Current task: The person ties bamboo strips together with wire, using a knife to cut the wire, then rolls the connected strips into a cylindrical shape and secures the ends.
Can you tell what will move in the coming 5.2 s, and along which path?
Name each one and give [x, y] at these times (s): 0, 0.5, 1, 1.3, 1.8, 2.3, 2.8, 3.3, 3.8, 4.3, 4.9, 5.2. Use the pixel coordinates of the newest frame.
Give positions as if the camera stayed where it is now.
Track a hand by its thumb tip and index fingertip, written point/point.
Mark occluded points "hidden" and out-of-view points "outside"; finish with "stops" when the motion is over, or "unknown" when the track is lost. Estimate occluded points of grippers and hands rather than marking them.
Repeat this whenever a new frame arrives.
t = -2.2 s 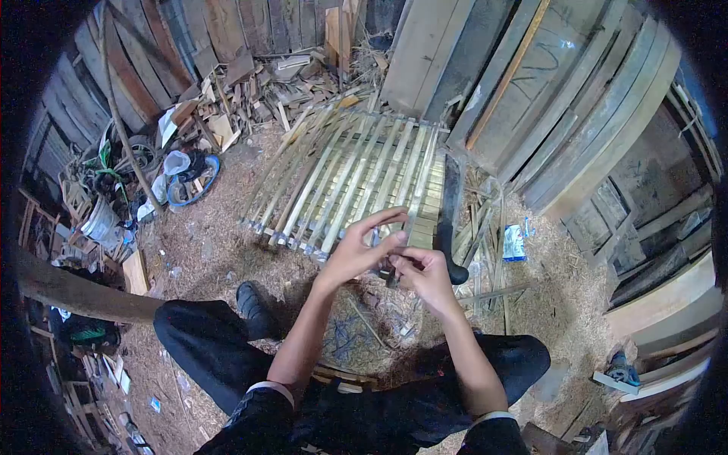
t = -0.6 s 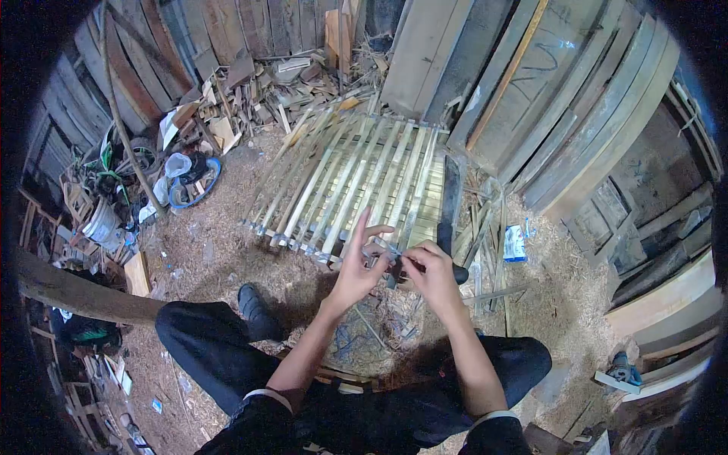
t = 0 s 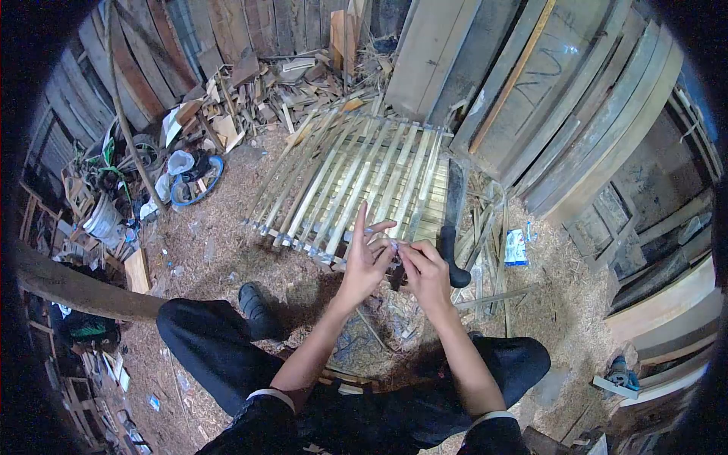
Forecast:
thin grey tying wire: [394, 245] [392, 252] [401, 266] [396, 276] [400, 279] [402, 276] [402, 277] [397, 277] [399, 279] [396, 278] [396, 280] [401, 288]
left hand: [393, 251]/[364, 202] [379, 245]/[348, 196] [328, 251]/[334, 217] [331, 276]/[342, 255] [389, 286]/[392, 277] [387, 290]/[391, 274] [387, 285]/[390, 275] [373, 293]/[376, 283] [386, 296]/[379, 289] [378, 286]/[373, 290] [379, 297]/[378, 296] [395, 298]/[397, 296]
right hand: [403, 255]/[402, 245] [403, 253]/[405, 249] [440, 248]/[444, 248] [440, 261]/[450, 242] [417, 272]/[418, 249] [411, 280]/[412, 274] [415, 270]/[418, 267] [419, 271]/[420, 270] [415, 280]/[422, 273] [409, 280]/[422, 279] [415, 289]/[416, 281] [409, 290]/[414, 283]

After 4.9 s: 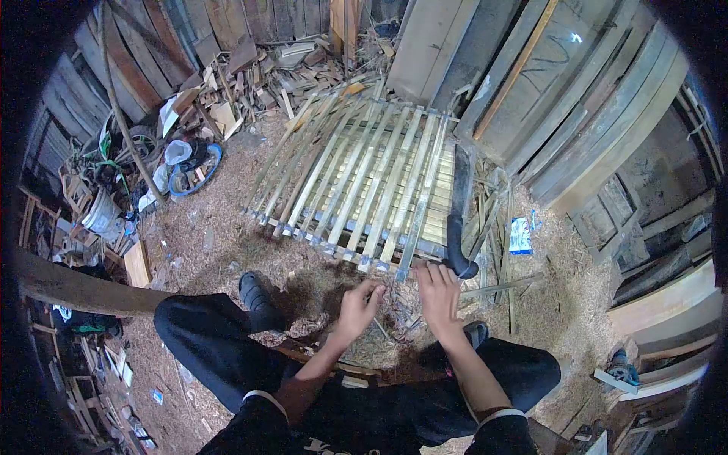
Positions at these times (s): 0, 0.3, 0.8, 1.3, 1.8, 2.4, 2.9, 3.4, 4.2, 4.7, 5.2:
thin grey tying wire: [399, 271] [404, 279] [404, 283] [403, 283] [399, 278] [397, 273] [402, 270] [409, 254] [402, 241] [405, 247] [401, 252]
left hand: [383, 288]/[381, 288] [398, 288]/[401, 287] [400, 283]/[400, 282] [397, 283]/[401, 282] [380, 282]/[385, 280] [373, 277]/[376, 283] [396, 289]/[396, 285] [399, 270]/[402, 257] [383, 246]/[379, 231] [404, 237]/[405, 227] [393, 232]/[401, 227]
right hand: [420, 280]/[420, 272] [413, 281]/[418, 274] [409, 284]/[413, 270] [406, 283]/[406, 281] [416, 270]/[414, 268] [424, 273]/[432, 274] [408, 259]/[414, 258] [419, 244]/[414, 234] [417, 236]/[415, 229] [403, 250]/[402, 246] [409, 250]/[404, 251]

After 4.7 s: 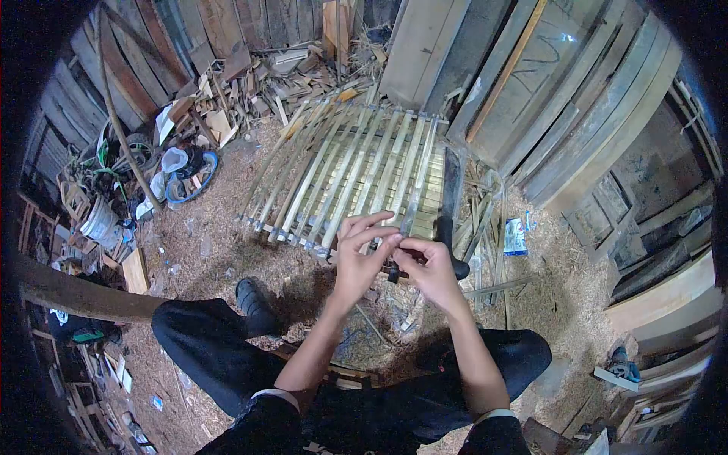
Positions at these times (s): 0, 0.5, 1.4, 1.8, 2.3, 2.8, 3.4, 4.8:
thin grey tying wire: [395, 249] [391, 254] [396, 247] [395, 267] [390, 271] [401, 272] [397, 269] [393, 304]
left hand: [393, 239]/[394, 229] [382, 235]/[392, 230] [371, 233]/[358, 220] [338, 244]/[324, 233] [337, 250]/[332, 236] [386, 274]/[389, 263] [390, 267]/[389, 261] [385, 285]/[385, 267]
right hand: [392, 253]/[392, 248] [398, 252]/[394, 254] [406, 253]/[406, 254] [438, 244]/[439, 250] [434, 267]/[439, 262] [415, 293]/[421, 276] [406, 297]/[414, 264] [393, 282]/[393, 269]

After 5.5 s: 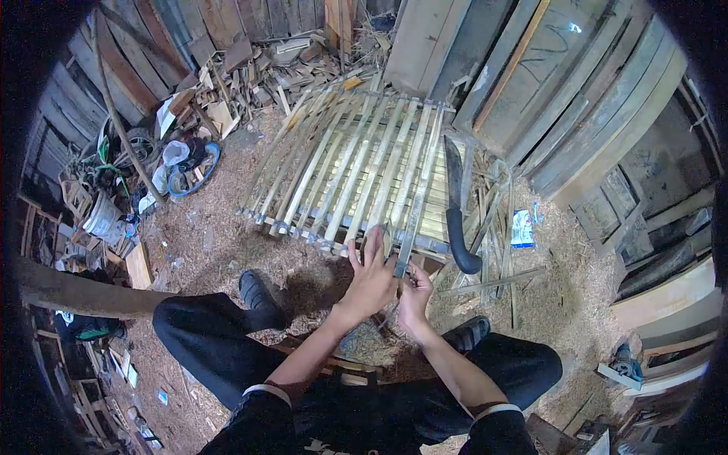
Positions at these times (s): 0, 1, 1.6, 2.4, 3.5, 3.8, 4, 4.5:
thin grey tying wire: [396, 298] [405, 288] [400, 290] [391, 266] [385, 262] [386, 259] [389, 260] [401, 277]
left hand: [394, 281]/[393, 255] [399, 287]/[397, 278] [399, 280]/[403, 273] [391, 272]/[394, 271] [385, 261]/[385, 256] [385, 263]/[385, 263] [383, 266]/[384, 269] [393, 287]/[397, 283]
right hand: [399, 274]/[403, 259] [401, 286]/[400, 281] [401, 277]/[398, 280] [399, 256]/[402, 248] [394, 254]/[395, 251] [395, 250]/[396, 246] [398, 246]/[398, 244] [409, 278]/[421, 272]

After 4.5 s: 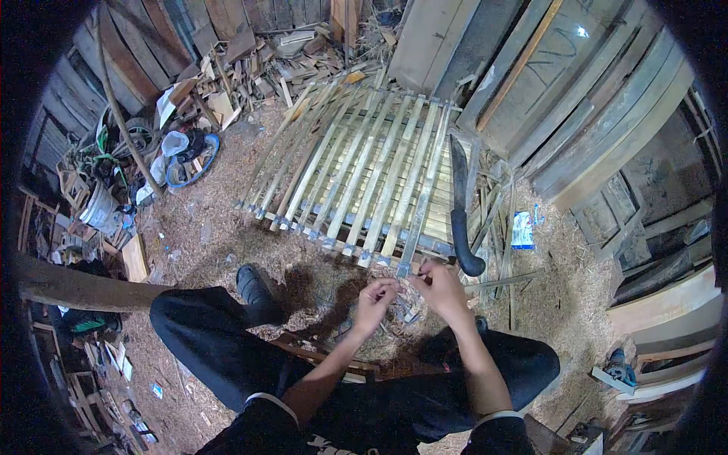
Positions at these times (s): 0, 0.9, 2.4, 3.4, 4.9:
thin grey tying wire: [403, 276] [403, 275] [398, 271] [395, 269] [400, 255]
left hand: [394, 286]/[398, 282] [380, 264]/[380, 273] [407, 283]/[402, 279] [403, 287]/[403, 272] [404, 275]/[404, 267]
right hand: [412, 278]/[423, 272] [418, 291]/[420, 289] [402, 249]/[403, 246] [400, 251]/[401, 247] [402, 251]/[404, 241]

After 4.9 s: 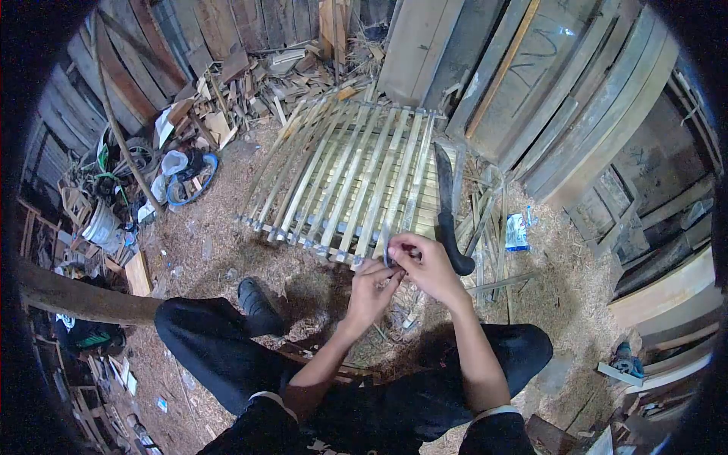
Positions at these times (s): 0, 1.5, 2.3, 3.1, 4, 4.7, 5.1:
thin grey tying wire: [389, 258] [393, 263] [391, 255] [400, 254] [394, 252] [395, 269] [400, 270]
left hand: [395, 278]/[394, 271] [380, 254]/[375, 224] [379, 258]/[373, 241] [400, 257]/[401, 237] [392, 250]/[391, 225] [373, 232]/[360, 213] [372, 238]/[370, 217]
right hand: [390, 253]/[392, 245] [405, 263]/[402, 264] [404, 259]/[401, 251] [403, 255]/[399, 255] [397, 267]/[395, 257] [411, 283]/[412, 284] [413, 283]/[410, 286]

